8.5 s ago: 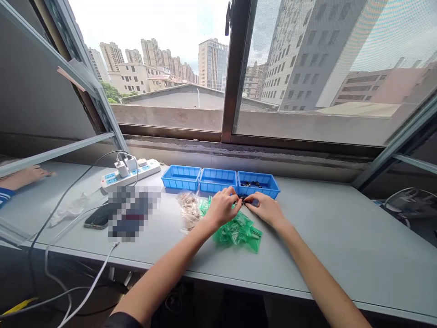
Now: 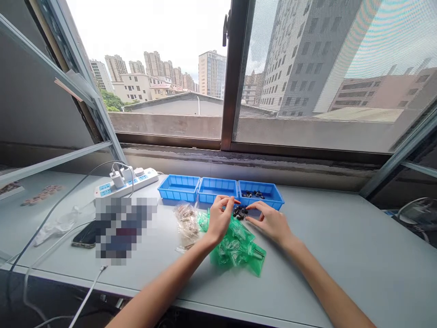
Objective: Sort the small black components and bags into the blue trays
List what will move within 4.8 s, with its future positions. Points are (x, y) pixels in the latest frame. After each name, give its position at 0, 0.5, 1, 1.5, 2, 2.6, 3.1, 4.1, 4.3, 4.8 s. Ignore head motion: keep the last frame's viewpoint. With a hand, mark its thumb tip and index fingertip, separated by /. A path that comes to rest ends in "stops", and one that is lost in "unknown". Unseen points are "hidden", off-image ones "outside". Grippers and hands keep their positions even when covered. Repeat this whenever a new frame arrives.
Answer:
small black component: hidden (245, 212) (247, 207) (248, 206) (247, 204) (270, 193) hidden hidden hidden hidden
left hand: (235, 196)/(241, 203) (239, 202)/(241, 204) (245, 207)/(244, 206) (248, 210)/(246, 207) (247, 208)/(246, 207) (249, 210)/(245, 216) (240, 201)/(246, 213) (242, 205)/(243, 215) (245, 210)/(243, 216) (244, 209)/(246, 214)
right hand: (247, 217)/(245, 213) (249, 215)/(244, 213) (247, 204)/(245, 199) (248, 204)/(248, 198) (247, 205)/(244, 203) (268, 192)/(268, 194) (265, 195)/(264, 193) (250, 215)/(245, 211) (248, 212)/(243, 209) (244, 211)/(239, 210)

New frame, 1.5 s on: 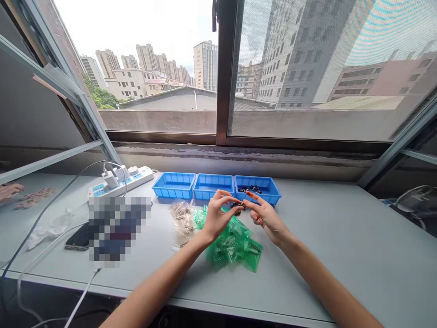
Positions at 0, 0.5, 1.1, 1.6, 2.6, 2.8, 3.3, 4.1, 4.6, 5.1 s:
small black component: (243, 202) (242, 200) (266, 188) hidden hidden hidden hidden hidden hidden hidden
small black component: hidden hidden hidden hidden (243, 204) (241, 204) (238, 206) (240, 205) (251, 193) (262, 187)
left hand: (243, 206)/(241, 203) (241, 205)/(241, 203) (244, 206)/(240, 212) (234, 197)/(241, 210) (236, 201)/(238, 212) (240, 206)/(239, 212) (239, 205)/(241, 210) (241, 201)/(238, 202) (239, 201)/(235, 204) (237, 199)/(233, 201)
right hand: (242, 201)/(244, 193) (241, 201)/(240, 199) (263, 187)/(263, 189) (260, 190)/(260, 188) (246, 210)/(241, 207) (243, 208)/(239, 205) (239, 207)/(235, 206) (239, 207)/(238, 206) (250, 194)/(249, 194) (261, 187)/(260, 188)

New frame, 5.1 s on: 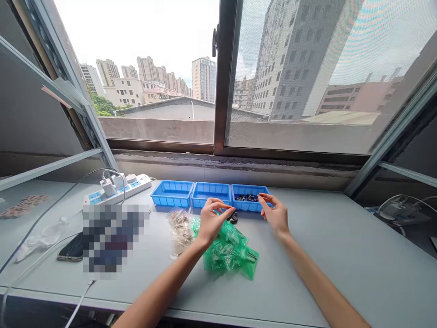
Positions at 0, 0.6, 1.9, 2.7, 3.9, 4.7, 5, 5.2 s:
small black component: hidden hidden hidden (242, 218) (236, 210) (253, 198) (256, 199) hidden
left hand: (236, 207)/(231, 209) (219, 198)/(228, 215) (214, 202)/(221, 215) (222, 204)/(226, 216) (236, 211)/(236, 211) (239, 224)/(241, 221) (235, 221)/(239, 219) (236, 224)/(240, 223)
right hand: (258, 195)/(257, 197) (254, 199)/(253, 195) (237, 223)/(233, 224) (246, 219)/(238, 220) (236, 213)/(231, 208) (251, 200)/(250, 198) (254, 200)/(253, 194) (254, 202)/(253, 194)

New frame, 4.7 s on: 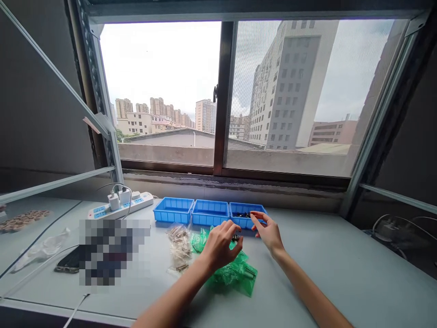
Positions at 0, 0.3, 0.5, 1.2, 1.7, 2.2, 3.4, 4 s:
right hand: (249, 215)/(249, 215) (252, 215)/(252, 212) (252, 217)/(251, 211) (240, 240)/(235, 242) (239, 238)/(236, 238) (240, 230)/(240, 225) (237, 232)/(234, 228) (240, 227)/(243, 229)

